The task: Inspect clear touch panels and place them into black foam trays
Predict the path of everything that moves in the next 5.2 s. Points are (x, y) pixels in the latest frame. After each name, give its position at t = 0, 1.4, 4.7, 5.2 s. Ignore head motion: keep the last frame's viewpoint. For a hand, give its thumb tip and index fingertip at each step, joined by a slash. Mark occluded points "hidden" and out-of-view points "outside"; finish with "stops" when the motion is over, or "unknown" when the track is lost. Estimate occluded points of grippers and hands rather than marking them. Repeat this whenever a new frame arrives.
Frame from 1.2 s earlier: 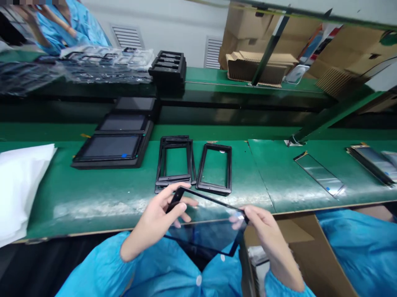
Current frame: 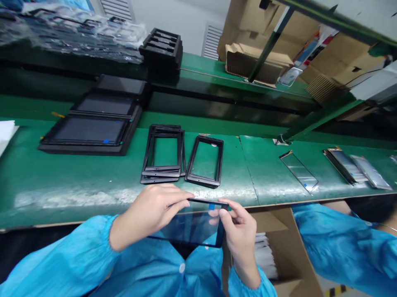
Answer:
clear touch panel with black frame: (189, 223) (198, 215) (95, 100) (95, 100)
clear touch panel with black border: (299, 172) (299, 172) (246, 219) (243, 224)
black plastic bezel frame: (165, 150) (165, 150) (199, 206) (182, 237)
left hand: (189, 202)/(199, 200) (180, 197)/(180, 185) (186, 174)/(189, 157) (203, 198)/(197, 205)
right hand: (220, 206)/(217, 200) (234, 195)/(224, 192) (255, 215)/(262, 204) unknown

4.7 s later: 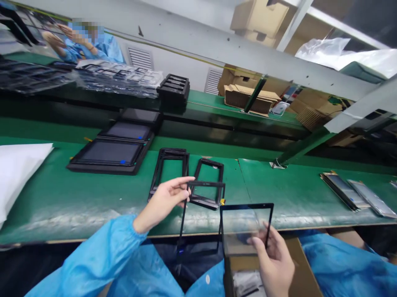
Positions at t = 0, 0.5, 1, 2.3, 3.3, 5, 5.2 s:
clear touch panel with black border: (246, 239) (243, 245) (241, 251) (230, 244) (222, 238) (208, 231) (208, 233)
black plastic bezel frame: (202, 227) (185, 258) (201, 243) (207, 243) (213, 241) (208, 234) (208, 234)
left hand: (191, 192)/(194, 177) (206, 215)/(200, 222) (205, 217)/(212, 219) (197, 213)/(205, 200) (196, 213)/(202, 199) (191, 208)/(194, 193) (190, 208)/(193, 193)

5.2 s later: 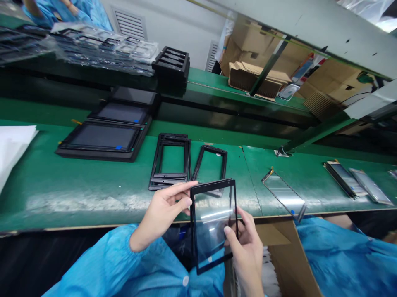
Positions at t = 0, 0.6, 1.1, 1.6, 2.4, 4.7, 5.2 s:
left hand: (194, 198)/(197, 182) (194, 198)/(196, 181) (194, 198)/(196, 182) (193, 197)/(195, 182) (188, 195)/(195, 184) (193, 187)/(195, 178) (192, 189)/(196, 180)

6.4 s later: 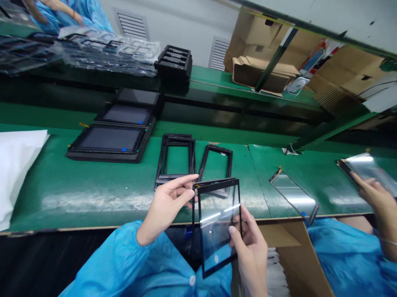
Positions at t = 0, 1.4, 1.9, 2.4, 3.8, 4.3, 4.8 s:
clear touch panel with black border: (220, 226) (230, 211) (226, 215) (224, 218) (218, 233) (214, 238) (205, 216)
black plastic bezel frame: (215, 223) (226, 213) (220, 217) (221, 218) (218, 233) (214, 238) (205, 216)
left hand: (196, 191)/(197, 177) (209, 188)/(213, 176) (207, 187)/(208, 175) (207, 188)/(206, 176) (204, 202)/(201, 190) (206, 221)/(215, 194) (187, 194)/(181, 181)

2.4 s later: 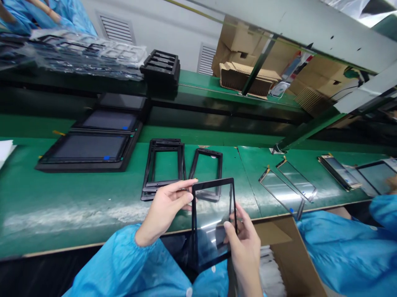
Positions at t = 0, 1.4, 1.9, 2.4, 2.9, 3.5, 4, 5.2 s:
clear touch panel with black border: (215, 224) (209, 240) (205, 246) (195, 223) (198, 227) (193, 241) (196, 242) (203, 228)
black plastic bezel frame: (212, 224) (209, 240) (205, 246) (195, 223) (198, 227) (193, 241) (196, 242) (203, 228)
left hand: (196, 193)/(196, 181) (192, 209)/(190, 196) (196, 228)/(205, 200) (175, 202)/(169, 189) (175, 204)/(171, 190) (192, 217)/(199, 213) (196, 209)/(201, 205) (180, 207)/(178, 195)
right hand: (228, 220)/(234, 204) (235, 206)/(230, 201) (211, 212)/(210, 194) (239, 203)/(228, 212) (240, 212)/(232, 205) (225, 220)/(221, 213) (230, 204)/(216, 204) unknown

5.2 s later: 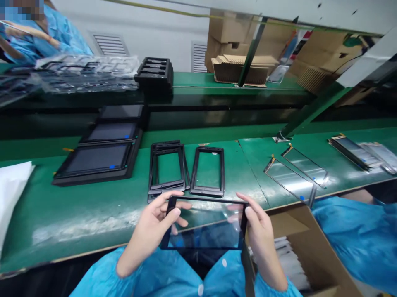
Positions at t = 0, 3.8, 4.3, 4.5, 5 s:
clear touch panel with black border: (205, 224) (105, 116) hidden hidden hidden
black plastic bezel frame: (205, 224) (105, 116) hidden hidden hidden
black foam tray: hidden outside (91, 142) stops
clear touch panel with yellow cable: (290, 180) (290, 180) (290, 180) (290, 180) (280, 198)
left hand: (182, 205)/(181, 194) outside (49, 177)/(50, 176) (77, 175)/(61, 170) (160, 140)/(158, 139)

